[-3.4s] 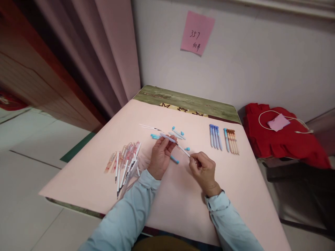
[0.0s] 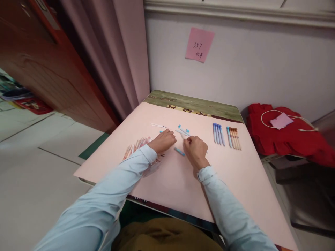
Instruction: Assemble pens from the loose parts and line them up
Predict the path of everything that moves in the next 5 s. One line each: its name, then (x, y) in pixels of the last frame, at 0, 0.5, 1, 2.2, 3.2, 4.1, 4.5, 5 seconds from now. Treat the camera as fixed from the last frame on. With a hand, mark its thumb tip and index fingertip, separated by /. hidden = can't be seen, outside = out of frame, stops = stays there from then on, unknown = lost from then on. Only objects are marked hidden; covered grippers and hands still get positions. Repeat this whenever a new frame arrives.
turquoise pen upper tube: (165, 133) (165, 133) (165, 133) (166, 133) (180, 162) (177, 161) (175, 152) (175, 154)
left hand: (173, 143)/(171, 145) (159, 127)/(161, 129) (151, 135)/(158, 137) (162, 132)/(165, 132) (182, 166)/(182, 163) (178, 167)/(178, 162) (176, 158)/(175, 156) (176, 157)/(175, 155)
right hand: (187, 140)/(188, 142) (170, 146)/(172, 149) (192, 138)/(191, 140) (212, 136)/(209, 139) (185, 142)/(184, 142) (164, 143)/(165, 144) (182, 136)/(180, 140) (176, 146)/(177, 150)

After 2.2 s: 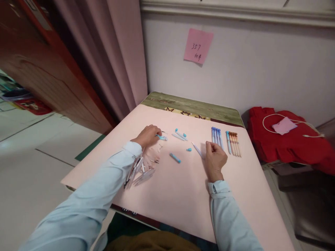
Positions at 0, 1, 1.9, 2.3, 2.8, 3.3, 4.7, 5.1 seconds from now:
turquoise pen upper tube: (162, 138) (175, 172) (171, 170) (170, 160) (169, 162) (170, 162) (172, 165) (172, 165)
left hand: (157, 137)/(161, 137) (176, 176)/(177, 172) (171, 177)/(172, 172) (170, 167)/(169, 164) (171, 166)/(169, 163) (170, 169)/(170, 165) stops
right hand: (209, 143)/(207, 145) (181, 149)/(179, 149) (159, 149)/(160, 150) (176, 144)/(175, 148) (170, 154)/(172, 158) (165, 148)/(162, 148) (174, 161)/(173, 161) (174, 162)/(172, 160)

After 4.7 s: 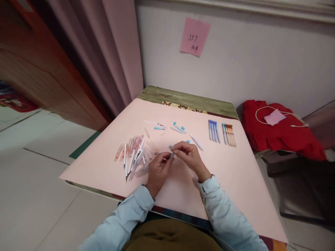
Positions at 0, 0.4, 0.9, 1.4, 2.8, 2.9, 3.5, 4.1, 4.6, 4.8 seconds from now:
pale blue pen barrel: (197, 143) (197, 143) (197, 143) (197, 143) (197, 143) (197, 143) (198, 140) (194, 136) (192, 140) (192, 140)
turquoise pen upper tube: (172, 155) (172, 155) (172, 154) (174, 156) (169, 153) (165, 150) (141, 131) (162, 136) (163, 138) (165, 138)
left hand: (172, 159)/(172, 156) (172, 159)/(172, 156) (173, 159)/(172, 156) (174, 160)/(174, 159) (171, 158)/(170, 157) (165, 154)/(165, 152) (142, 130)/(144, 130) (161, 138)/(161, 137) (160, 139)/(157, 141) (162, 139)/(159, 140)
right hand: (174, 151)/(173, 151) (175, 151)/(172, 150) (188, 128)/(186, 129) (182, 126)/(183, 127) (192, 128)/(191, 130) (200, 137)/(199, 138) (201, 143)/(201, 144) (194, 136)/(194, 136) (191, 139)/(190, 140) (191, 140)/(191, 141)

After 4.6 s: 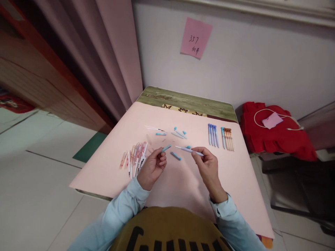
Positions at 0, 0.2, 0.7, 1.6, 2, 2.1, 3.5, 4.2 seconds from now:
pale blue pen barrel: (194, 151) (194, 152) (192, 157) (190, 159) (189, 159) (189, 159) (184, 163) (185, 165)
turquoise pen upper tube: (166, 149) (168, 149) (173, 153) (170, 149) (171, 149) (171, 148) (169, 154) (170, 154)
left hand: (163, 150)/(161, 152) (165, 149)/(162, 151) (169, 150)/(167, 152) (171, 146)/(171, 147) (176, 149)/(175, 149) (177, 149)/(176, 149) (175, 154)/(173, 153) (175, 156)/(176, 156)
right hand: (193, 152)/(192, 152) (193, 154)/(193, 153) (192, 158)/(190, 157) (191, 161)/(191, 159) (192, 163)/(190, 160) (192, 162)/(190, 160) (186, 166)/(189, 162) (186, 167)/(187, 167)

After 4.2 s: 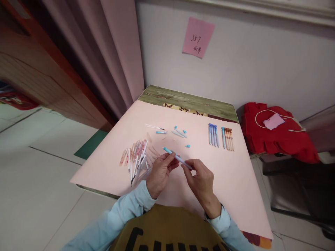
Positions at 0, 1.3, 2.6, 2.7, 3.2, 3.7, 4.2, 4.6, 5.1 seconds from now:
pale blue pen barrel: (184, 162) (178, 163) (169, 165) (169, 163) (173, 162) (176, 162) (180, 161) (181, 160) (209, 142)
turquoise pen upper tube: (169, 151) (172, 150) (172, 151) (174, 152) (180, 153) (182, 156) (183, 151) (178, 145) (209, 132)
round turquoise pen topper: (188, 146) (188, 146) (189, 148) (192, 147) (190, 148) (188, 152) (186, 145) (177, 136) (211, 124)
left hand: (175, 153)/(176, 154) (176, 153)/(178, 155) (172, 154)/(180, 155) (174, 154)/(180, 154) (179, 159)/(181, 152) (180, 161)/(182, 158) (182, 160)/(187, 158) (181, 151)/(183, 150) (185, 163)/(186, 160)
right hand: (185, 165)/(186, 165) (179, 169)/(179, 173) (190, 148)/(190, 147) (191, 147)/(192, 146) (190, 149)/(187, 143) (187, 153)/(188, 151) (191, 151)/(192, 141) (183, 167)/(183, 167) (210, 151)/(209, 152)

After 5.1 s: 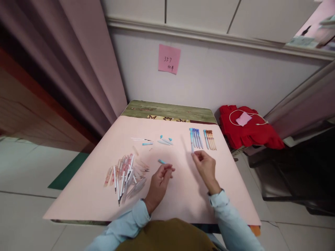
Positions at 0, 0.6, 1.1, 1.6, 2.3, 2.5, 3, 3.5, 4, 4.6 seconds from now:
pale blue pen barrel: (192, 146) (205, 140) (206, 140) (205, 144) stops
turquoise pen upper tube: (191, 137) (203, 135) stops
turquoise pen upper tube: (148, 144) (148, 144) (148, 144) (148, 144) (148, 144) (148, 144) (149, 145) (154, 140) (163, 161) (168, 163)
round turquoise pen topper: (191, 130) (202, 131) stops
left hand: (171, 170)/(172, 167) (173, 181)/(175, 179) (173, 181)/(175, 179) (174, 182)/(174, 180) (148, 137)/(149, 136) (160, 142)/(163, 142) (146, 143)/(147, 142) (155, 144)/(155, 143) (165, 161)/(167, 159) (168, 165)/(168, 162)
right hand: (193, 154)/(194, 155) (206, 146)/(207, 147) (207, 145)/(208, 146) (180, 152)/(180, 155) (178, 152)/(178, 155) (178, 152)/(177, 154) (178, 152)/(178, 154) (178, 152)/(178, 155) (175, 155)/(174, 156) (173, 158)/(171, 157)

